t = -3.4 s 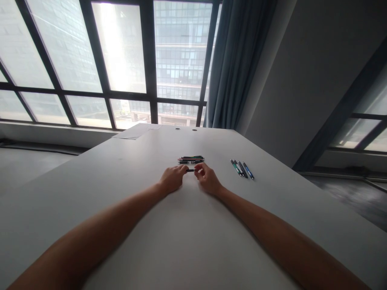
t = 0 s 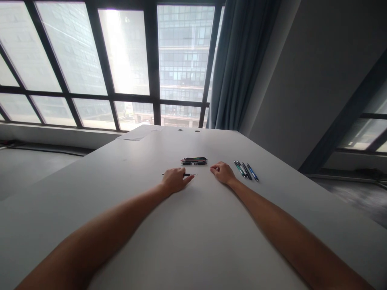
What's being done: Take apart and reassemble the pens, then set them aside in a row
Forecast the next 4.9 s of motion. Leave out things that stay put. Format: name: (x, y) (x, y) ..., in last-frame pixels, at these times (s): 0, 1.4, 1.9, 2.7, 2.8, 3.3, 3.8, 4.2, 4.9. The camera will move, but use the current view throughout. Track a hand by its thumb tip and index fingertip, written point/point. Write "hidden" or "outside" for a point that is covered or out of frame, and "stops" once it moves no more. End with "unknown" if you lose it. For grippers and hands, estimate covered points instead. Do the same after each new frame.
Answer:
thin ink refill: (195, 175) (195, 174) (194, 175) (195, 174) (195, 174) (195, 173) (202, 167) (198, 171) (199, 172)
left hand: (194, 176)/(184, 177) (192, 176)/(191, 178) (192, 176)/(190, 178) (193, 176)/(191, 178) (193, 176)/(191, 178) (192, 175)/(191, 177) (187, 171)/(184, 174) (188, 172)/(186, 174) (191, 173)/(198, 169)
right hand: (212, 169)/(211, 169) (202, 174)/(200, 174) (207, 170)/(207, 170) (196, 176)/(194, 176) (196, 175)/(194, 176) (202, 172)/(200, 174) (210, 170)/(209, 171) (205, 174)/(206, 175) (205, 173)/(204, 171)

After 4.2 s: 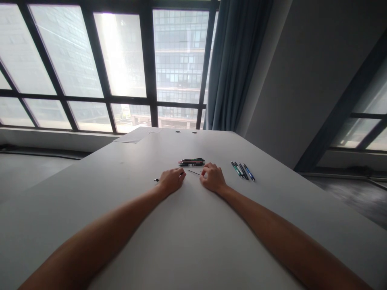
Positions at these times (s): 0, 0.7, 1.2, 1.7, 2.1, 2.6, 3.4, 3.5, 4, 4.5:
white pen with black grip: (170, 176) (170, 173) (170, 171) (170, 172) (170, 172) (169, 172) (171, 172) (171, 172) (172, 171) (179, 172)
left hand: (185, 174)/(183, 175) (188, 175)/(194, 171) (176, 174)/(183, 169) (177, 174)/(182, 170) (191, 182)/(185, 187) (186, 176)/(184, 179) (179, 171)/(181, 169) (179, 170)/(181, 169) (181, 171)/(183, 171) (185, 172)/(187, 170)

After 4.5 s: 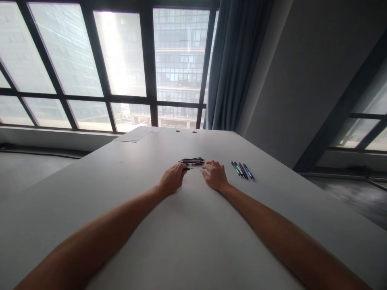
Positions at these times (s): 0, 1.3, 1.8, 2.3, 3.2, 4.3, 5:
left hand: (185, 171)/(187, 169) (187, 175)/(185, 175) (187, 175)/(185, 176) (190, 177)/(189, 177) (188, 177)/(190, 175) (189, 178)/(194, 172) (188, 177)/(188, 178)
right hand: (204, 171)/(203, 168) (196, 173)/(194, 175) (195, 174)/(193, 176) (193, 176)/(192, 178) (209, 167)/(209, 165) (193, 176)/(193, 176) (192, 177)/(194, 178)

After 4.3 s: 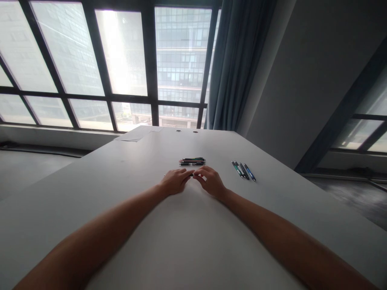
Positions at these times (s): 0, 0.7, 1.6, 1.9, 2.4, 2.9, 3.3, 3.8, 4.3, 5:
white pen with black grip: (183, 175) (184, 176) (184, 175) (184, 175) (184, 175) (184, 175) (185, 176) (190, 171) (191, 173) (235, 154)
left hand: (190, 177)/(195, 172) (189, 177)/(189, 178) (189, 177)/(189, 178) (188, 177)/(188, 178) (189, 177)/(189, 178) (190, 178)/(190, 179) (189, 178)/(190, 179) (187, 173)/(189, 171) (194, 181)/(194, 173) (188, 179)/(189, 181)
right hand: (194, 176)/(194, 176) (193, 177)/(195, 177) (195, 174)/(196, 177) (194, 177)/(195, 178) (194, 176)/(195, 177) (194, 177)/(195, 179) (194, 177)/(196, 180) (204, 168)/(203, 172) (197, 176)/(187, 170) (249, 135)/(240, 152)

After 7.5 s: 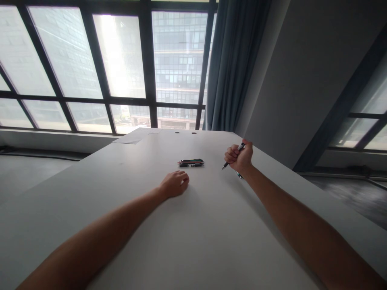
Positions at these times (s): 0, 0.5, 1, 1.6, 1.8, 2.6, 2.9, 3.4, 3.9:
white pen with black grip: (235, 155) (234, 156) (219, 154) (212, 168) (215, 167) (211, 171) (211, 171) (207, 176) (201, 174)
left hand: (187, 181)/(188, 183) (187, 181)/(188, 183) (187, 181)/(188, 183) (187, 181)/(188, 182) (187, 181)/(188, 182) (188, 181)/(188, 182) (187, 180)/(188, 182) (190, 181)/(191, 178) (195, 190)/(202, 185)
right hand: (244, 136)/(240, 152) (242, 136)/(239, 152) (224, 141)/(216, 155) (198, 168)/(201, 172) (202, 165)/(201, 171) (202, 175)/(204, 177) (202, 175)/(204, 177) (205, 164)/(206, 164) (200, 169)/(201, 165)

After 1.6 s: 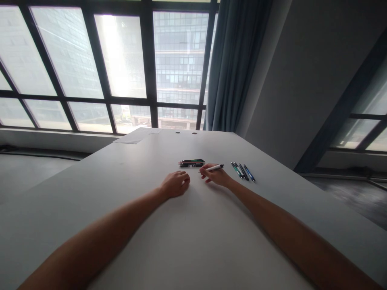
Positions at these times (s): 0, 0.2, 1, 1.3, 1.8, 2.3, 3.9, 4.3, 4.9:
white pen with black grip: (213, 168) (216, 167) (212, 171) (212, 171) (208, 176) (202, 174) (252, 167) hidden hidden
green pen: (236, 170) (236, 170) (236, 170) (236, 170) (236, 170) (236, 170) (236, 170) (236, 170) (228, 165)
dark teal pen: (239, 170) (239, 170) (239, 170) (239, 170) (239, 170) (239, 170) (239, 170) (236, 168) (230, 164)
left hand: (188, 181)/(189, 183) (188, 181)/(189, 183) (188, 181)/(189, 182) (188, 181)/(189, 182) (191, 181)/(191, 178) (196, 190)/(203, 186) (192, 184)/(190, 187) stops
right hand: (199, 169)/(201, 172) (202, 166)/(202, 172) (202, 175)/(205, 177) (202, 175)/(205, 177) (206, 164)/(207, 164) (201, 170)/(201, 165) (249, 168)/(248, 166) unknown

